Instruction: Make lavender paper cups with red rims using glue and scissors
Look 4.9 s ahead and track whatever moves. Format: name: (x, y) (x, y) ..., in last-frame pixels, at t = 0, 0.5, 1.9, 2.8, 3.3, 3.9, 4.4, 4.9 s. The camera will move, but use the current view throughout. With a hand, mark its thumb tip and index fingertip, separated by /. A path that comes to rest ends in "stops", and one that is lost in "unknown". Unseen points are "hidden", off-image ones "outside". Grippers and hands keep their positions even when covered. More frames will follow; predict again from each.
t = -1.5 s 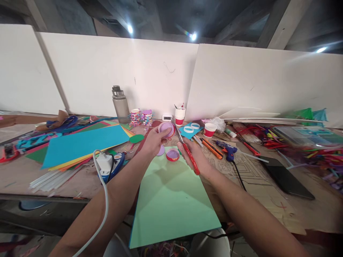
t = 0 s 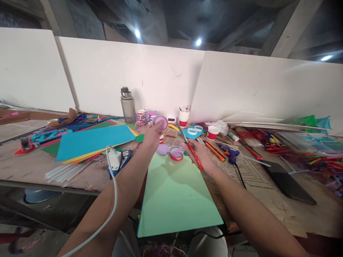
scissors with red and yellow handles: (190, 148) (179, 153) (176, 182) stops
lavender paper cup with red rim: (160, 123) (150, 121) (161, 123) (186, 133) (188, 135) (183, 133) (182, 132) (165, 124)
left hand: (164, 121)/(158, 120) (154, 117)/(148, 121) (167, 124)/(162, 126) (187, 136)/(183, 136) (186, 131)/(183, 136) (182, 128)/(178, 132) (182, 129)/(183, 126) (156, 112)/(167, 118)
right hand: (180, 144)/(185, 149) (173, 157)/(174, 154) (176, 189)/(168, 183) (186, 135)/(187, 136) (187, 134)/(187, 134) (186, 130)/(188, 134) (186, 129)/(187, 134) (174, 162)/(174, 148)

